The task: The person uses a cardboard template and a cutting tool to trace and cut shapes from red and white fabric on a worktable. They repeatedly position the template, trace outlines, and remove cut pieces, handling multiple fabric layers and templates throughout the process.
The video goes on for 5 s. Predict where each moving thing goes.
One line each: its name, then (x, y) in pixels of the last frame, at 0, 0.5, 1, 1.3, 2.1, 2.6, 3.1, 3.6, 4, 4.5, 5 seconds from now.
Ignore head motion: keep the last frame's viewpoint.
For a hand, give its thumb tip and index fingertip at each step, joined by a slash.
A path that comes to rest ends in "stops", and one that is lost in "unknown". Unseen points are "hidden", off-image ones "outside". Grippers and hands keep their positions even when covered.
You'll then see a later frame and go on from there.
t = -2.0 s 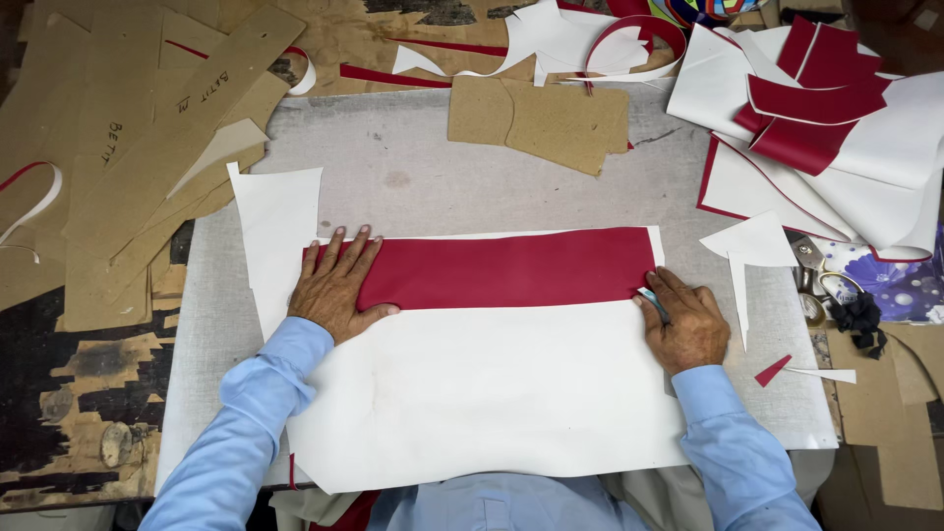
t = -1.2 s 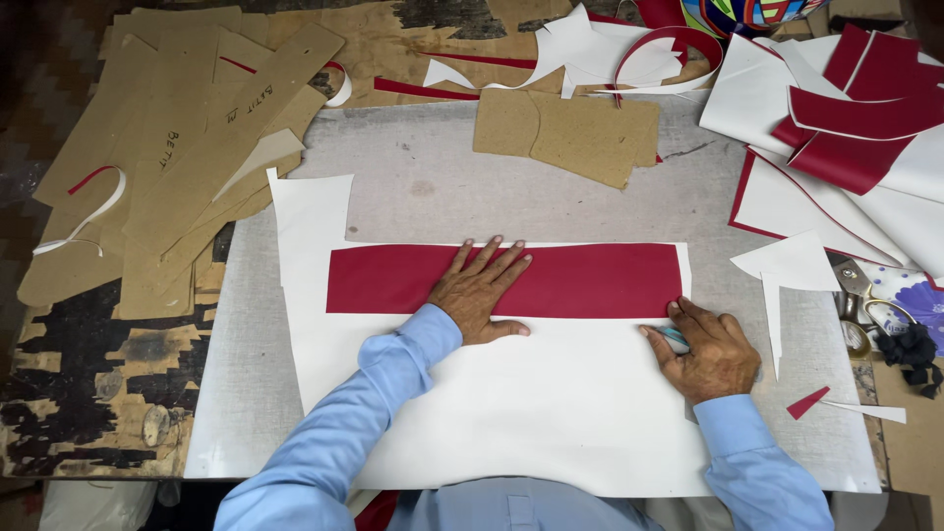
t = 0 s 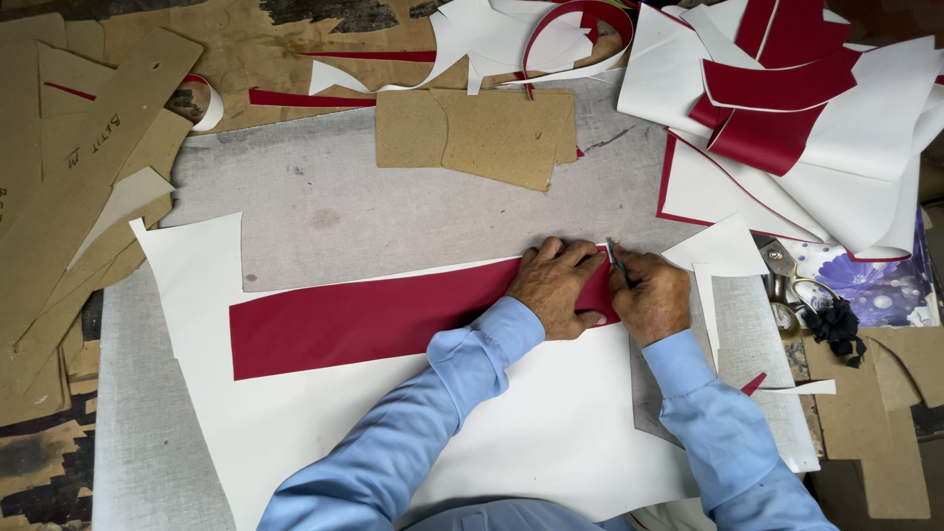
teal-handled cutting knife: (618, 265) (633, 376) (535, 397) (324, 384) (313, 365) (470, 352) (530, 333) (674, 314) (421, 292) (391, 285) (511, 267)
left hand: (598, 326)/(594, 258) (595, 326)/(592, 253) (307, 346)/(311, 323) (252, 357)/(282, 322) (248, 359)/(289, 325) (339, 312)/(366, 306) (462, 305)/(501, 297) (427, 320)/(483, 302) (391, 338)/(362, 309) (397, 347)/(359, 310) (399, 350)/(360, 313)
right hand: (616, 268)/(617, 249) (629, 372)/(630, 351) (533, 411)/(520, 385) (335, 398)/(305, 389) (294, 371)/(268, 368) (444, 356)/(428, 350) (505, 342)/(486, 337) (690, 322)/(676, 313) (420, 295)/(405, 279) (375, 291)/(358, 283) (505, 271)/(492, 266)

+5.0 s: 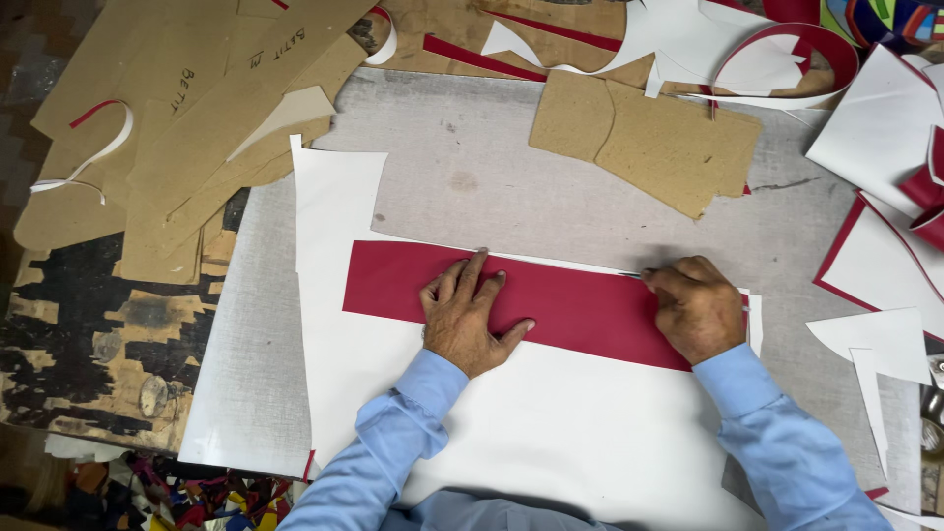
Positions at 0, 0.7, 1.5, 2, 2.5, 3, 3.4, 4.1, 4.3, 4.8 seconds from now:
long red fabric strip: (549, 302) (549, 302) (549, 302) (549, 302) (549, 302) (549, 302) (549, 302) (536, 282) (611, 307) (681, 340)
teal-handled cutting knife: (671, 283) (749, 278) (402, 239) (586, 259) (336, 226) (337, 225) (353, 145) (378, 237) (498, 272) (769, 409)
left hand: (528, 329)/(497, 281) (429, 298)/(403, 270) (414, 308)/(374, 268) (410, 305)/(370, 263) (385, 305)/(374, 286) (387, 305)/(378, 288) (388, 312)/(380, 296) (397, 312)/(311, 274) (396, 313)/(335, 274) (645, 286)/(627, 264)
right hand: (661, 284)/(650, 276) (713, 269)/(705, 259) (393, 242)/(375, 232) (571, 256)/(559, 249) (343, 242)/(319, 256) (343, 258)/(329, 273) (365, 186)/(349, 205) (385, 258)/(373, 236) (498, 298)/(481, 280) (776, 406)/(789, 353)

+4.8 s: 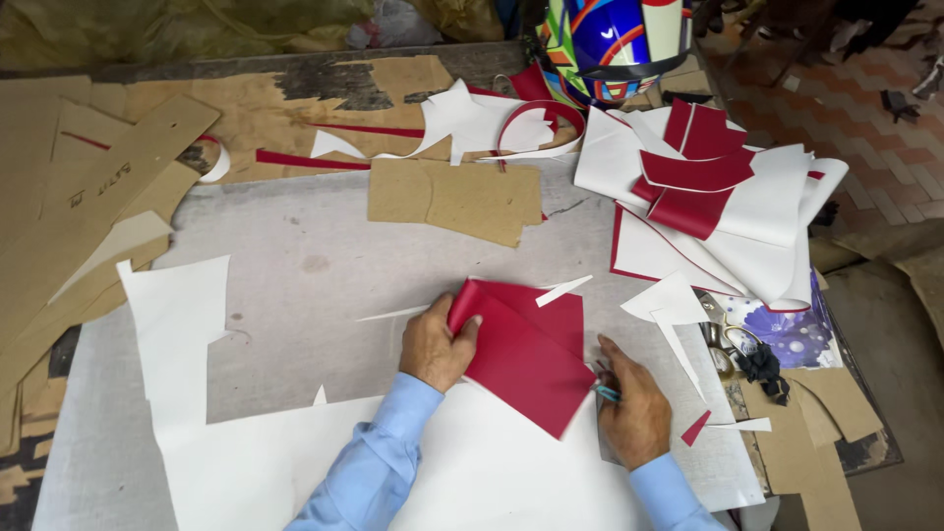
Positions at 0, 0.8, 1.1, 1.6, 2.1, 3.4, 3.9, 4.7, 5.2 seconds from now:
long red fabric strip: (524, 351) (695, 193) stops
large white fabric sheet: (457, 465) (457, 465) (443, 463) (451, 425) (438, 372) (379, 374) stops
teal-handled cutting knife: (605, 389) (611, 399) (611, 382) (605, 368) (570, 231) (603, 423) (647, 423) (609, 403) (570, 438)
small curved cardboard template: (482, 204) (482, 204) (482, 204) (482, 204) (482, 204) (536, 350) (561, 350) (527, 353) (525, 351)
left hand: (488, 318)/(473, 306) (510, 222)/(484, 184) (228, 412)/(153, 400) (220, 367)/(201, 367) (267, 351)/(223, 329) (388, 420)/(365, 387) (511, 433)/(492, 379) (496, 411)/(527, 392) (481, 363)/(486, 321)
right hand: (609, 386)/(602, 343) (625, 399)/(613, 361) (585, 383)/(613, 353) (599, 359)/(613, 358) (540, 245)/(561, 215) (577, 386)/(587, 368) (617, 394)/(631, 379) (570, 405)/(572, 391) (565, 434)/(567, 406)

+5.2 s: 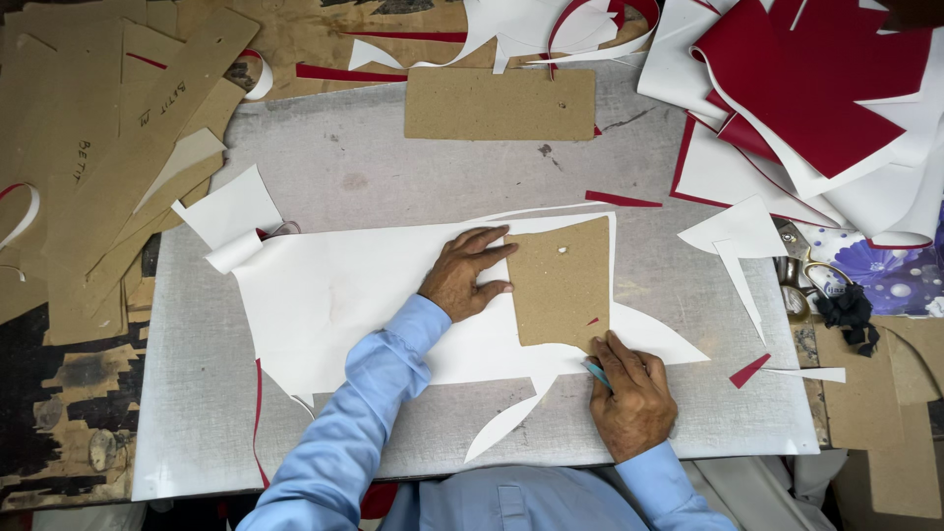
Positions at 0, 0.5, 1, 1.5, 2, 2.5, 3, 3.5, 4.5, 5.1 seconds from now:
teal-handled cutting knife: (599, 373) (602, 369) (603, 363) (705, 342) (638, 308) (534, 230) (617, 218) (622, 237) (545, 305) (531, 306)
left hand: (510, 293)/(517, 250) (519, 280)/(520, 236) (521, 274)/(511, 227) (530, 285)/(527, 244) (566, 329)/(550, 287) (566, 328)/(547, 284) (568, 328)/(547, 283) (566, 316)/(600, 235) (559, 248)/(609, 246) (553, 248)/(600, 251)
right hand: (594, 368)/(598, 341) (598, 365)/(602, 335) (600, 362)/(603, 333) (670, 341)/(689, 342) (646, 330)/(631, 307) (539, 241)/(530, 228) (633, 223)/(612, 220) (618, 248)/(626, 227) (542, 318)/(546, 289) (525, 308)/(527, 284)

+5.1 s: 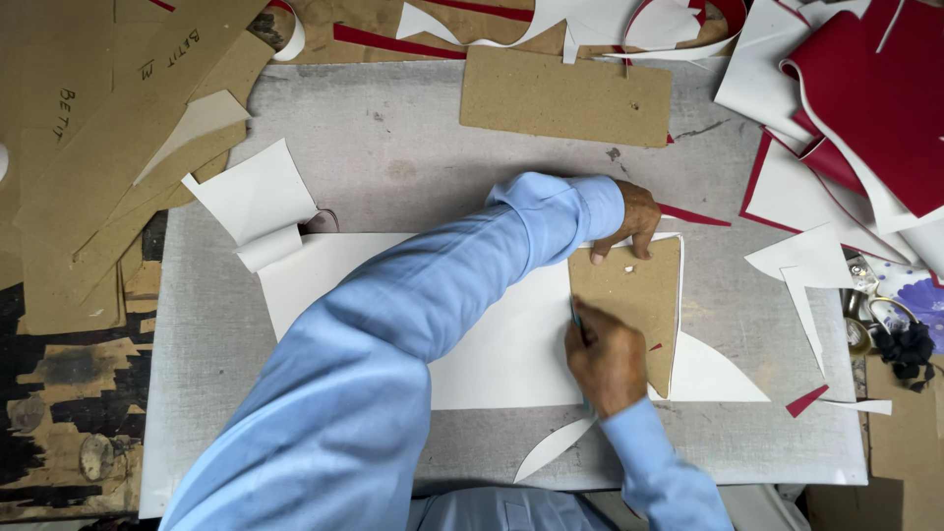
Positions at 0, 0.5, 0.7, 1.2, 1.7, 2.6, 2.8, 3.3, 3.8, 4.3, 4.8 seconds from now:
teal-handled cutting knife: (580, 322) (628, 388) (607, 375) (644, 373) (681, 429) (676, 383) (686, 391) (601, 392) (593, 384) (600, 389) (582, 416)
small curved cardboard template: (628, 292) (628, 292) (628, 292) (628, 292) (628, 292) (664, 303) (669, 268) (517, 390) (462, 298) (511, 330) (510, 322)
small curved red fabric piece: hidden hidden hidden hidden hidden (704, 245) (682, 255) (520, 316) (514, 327) (384, 256) (384, 256)
left hand: (593, 254)/(642, 262) (596, 321)/(632, 264) (585, 344)/(632, 261) (578, 338)/(658, 284) (581, 339)/(660, 284) (653, 297)/(663, 266) (627, 254)/(640, 251) (474, 387)/(486, 381) (467, 366)/(463, 340) (457, 401)/(446, 356) (466, 397)/(457, 371)
right hand: (572, 323)/(576, 298) (642, 404)/(625, 386) (621, 381)/(598, 369) (658, 386)/(645, 368) (688, 443)/(685, 419) (641, 404)/(690, 365) (646, 402)/(685, 375) (555, 385)/(567, 343) (556, 385)/(561, 353) (561, 382)/(572, 365) (562, 409)/(591, 377)

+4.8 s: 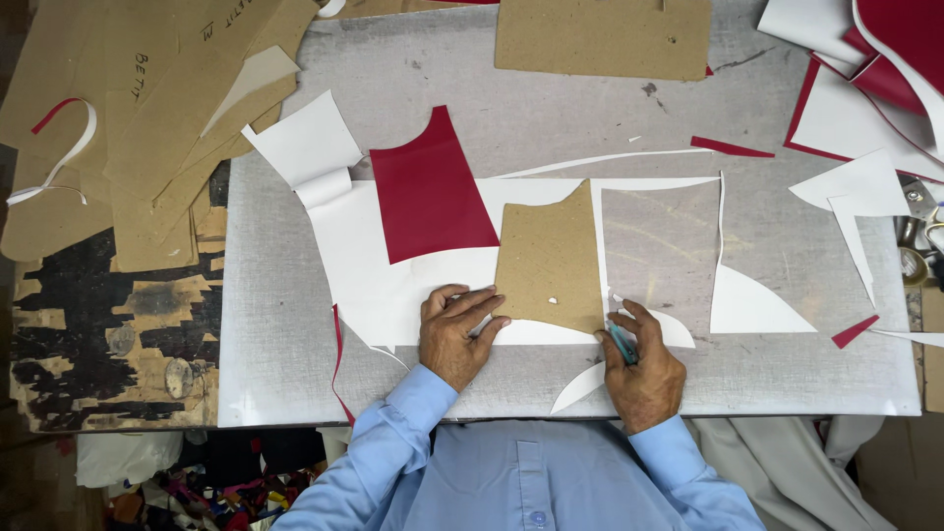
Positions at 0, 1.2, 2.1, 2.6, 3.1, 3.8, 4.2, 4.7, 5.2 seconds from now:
teal-handled cutting knife: (621, 341) (608, 351) (680, 292) (437, 119) (447, 224) (468, 207) (493, 140) (535, 283) (472, 253)
small curved red fabric piece: (429, 195) (429, 195) (429, 195) (414, 193) (427, 90) stops
left hand: (508, 323)/(499, 298) (509, 323)/(504, 301) (516, 322)/(516, 305) (522, 337)/(524, 310) (516, 325)/(504, 284) (516, 316)/(503, 280) (493, 277)/(486, 252) (489, 340)/(496, 305) (502, 336)/(503, 303)
right hand: (601, 335)/(630, 303) (600, 346)/(607, 331) (649, 298)/(660, 275) (423, 151)/(425, 110) (459, 234)/(430, 240) (481, 230)/(458, 243) (515, 146)/(496, 144) (539, 289)/(523, 273) (477, 290)/(453, 294)

